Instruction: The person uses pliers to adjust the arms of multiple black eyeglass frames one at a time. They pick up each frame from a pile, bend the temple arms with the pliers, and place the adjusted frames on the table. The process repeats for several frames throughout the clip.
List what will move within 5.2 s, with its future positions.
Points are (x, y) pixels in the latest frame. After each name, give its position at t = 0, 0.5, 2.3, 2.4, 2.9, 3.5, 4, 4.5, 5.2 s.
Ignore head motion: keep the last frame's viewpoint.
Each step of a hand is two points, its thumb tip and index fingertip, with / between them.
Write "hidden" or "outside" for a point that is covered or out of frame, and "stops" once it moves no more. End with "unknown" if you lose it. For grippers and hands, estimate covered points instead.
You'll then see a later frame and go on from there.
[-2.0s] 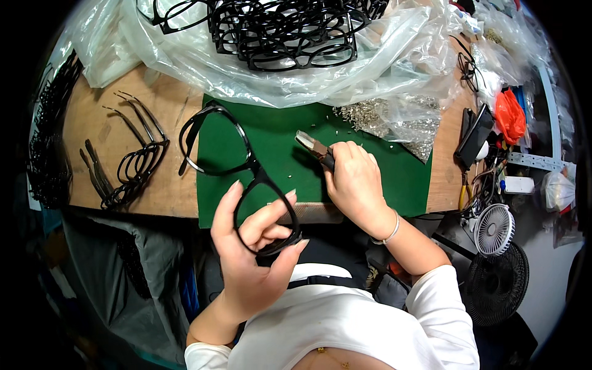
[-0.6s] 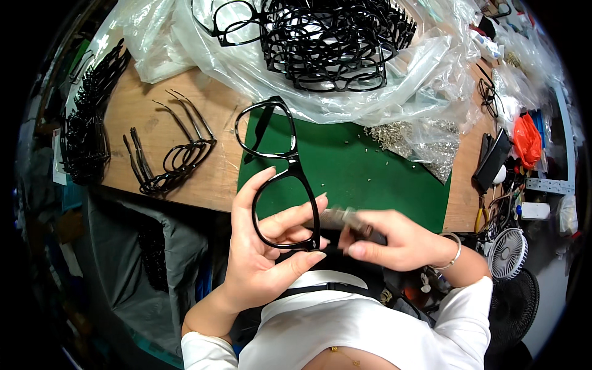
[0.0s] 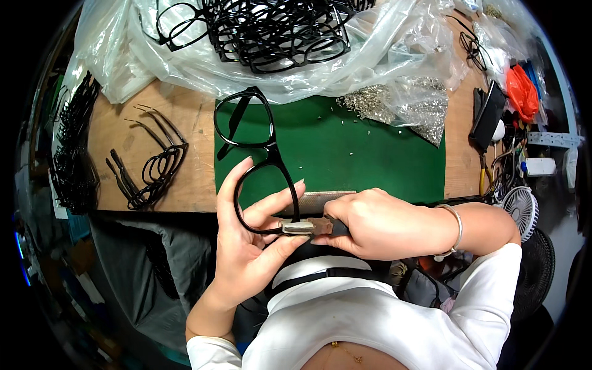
pliers with dark handles: (319, 227) (327, 194) (324, 165) (323, 164) (337, 170) (328, 168) (325, 173) (334, 227) (348, 203)
black eyeglass frame: (273, 152) (257, 169) (309, 242) (309, 243) (313, 237) (308, 242) (308, 246) (302, 257) (302, 255)
left hand: (301, 234)/(243, 163) (289, 240)/(236, 175) (314, 252)/(308, 201) (315, 251)/(307, 202) (322, 246)/(311, 199) (312, 253)/(307, 206) (311, 255)/(306, 207) (299, 273)/(305, 232) (301, 261)/(305, 225)
right hand: (324, 245)/(335, 228) (330, 205)/(334, 190) (310, 190)/(307, 199) (310, 192)/(307, 199) (313, 196)/(313, 194) (308, 201)/(307, 202) (313, 201)/(309, 205) (332, 248)/(334, 239) (348, 228)/(345, 218)

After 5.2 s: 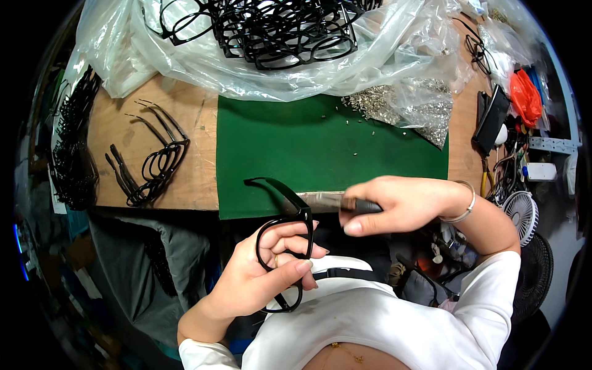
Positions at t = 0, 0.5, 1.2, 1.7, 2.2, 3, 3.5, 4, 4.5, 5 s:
pliers with dark handles: (352, 204) (346, 177) (352, 181) (358, 168) (357, 153) (364, 186) (351, 170) (350, 180) (338, 235) (359, 177)
black eyeglass frame: (304, 257) (203, 159) hidden hidden hidden hidden hidden hidden hidden hidden
black eyeglass frame: hidden (192, 12) (192, 7) hidden (276, 158) (287, 149) (306, 139) (285, 145) (293, 154) (290, 146)
left hand: (303, 264)/(308, 227) (217, 166)/(208, 139) outside (57, 59)/(91, 19) (305, 228)/(235, 164) (328, 216)/(267, 161) (333, 219)/(283, 147) (324, 237)/(258, 157) (317, 247)/(262, 159) (312, 227)/(265, 150)
right hand: (351, 230)/(348, 220) (341, 202)/(345, 194) (345, 203)/(348, 190) (367, 177)/(365, 145) (364, 168)/(366, 160) (345, 212)/(346, 197) (331, 205)/(338, 206) (335, 224)/(328, 216) (340, 261)/(348, 244) (362, 206)/(354, 175)

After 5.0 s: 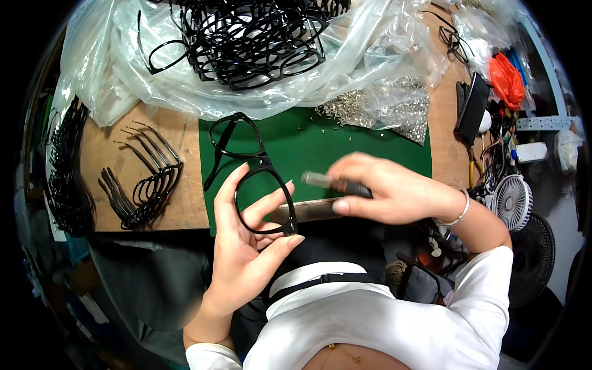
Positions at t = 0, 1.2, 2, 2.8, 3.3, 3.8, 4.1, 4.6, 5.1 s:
pliers with dark handles: (338, 184) (346, 169) (344, 180) (322, 185) (319, 187) (331, 232) (325, 229) (324, 176) (329, 176)
black eyeglass frame: (265, 162) (310, 224) (305, 250) (311, 255) (310, 254) (300, 264) (305, 264) (300, 255) (168, 165)
left hand: (295, 236)/(243, 168) (317, 235)/(299, 199) (308, 263)/(297, 214) (312, 265)/(310, 226) (310, 264)/(308, 227) (296, 277)/(303, 242) (303, 273)/(307, 240) (297, 260)/(296, 225) (172, 166)/(166, 147)
right hand: (341, 211)/(334, 182) (326, 193)/(332, 184) (327, 219)/(329, 210) (310, 218)/(317, 216) (307, 216)/(316, 216) (329, 255)/(337, 243) (323, 249)/(336, 235) (323, 195)/(331, 179) (328, 194)/(332, 181)

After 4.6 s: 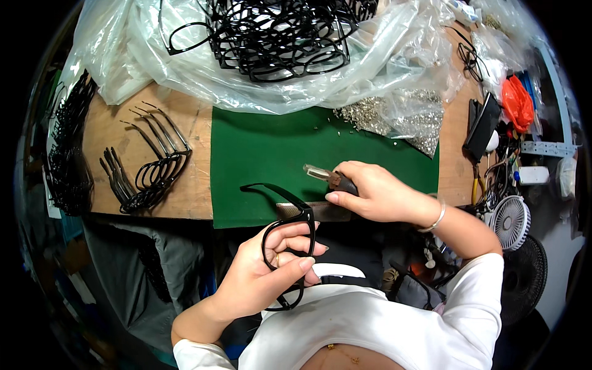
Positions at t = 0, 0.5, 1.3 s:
black eyeglass frame: (306, 256) (177, 153) hidden
small stack of black eyeglass frames: (154, 180) (154, 180) (76, 152)
left hand: (304, 261)/(305, 225) (181, 154)/(175, 134) (75, 164)/(75, 164)

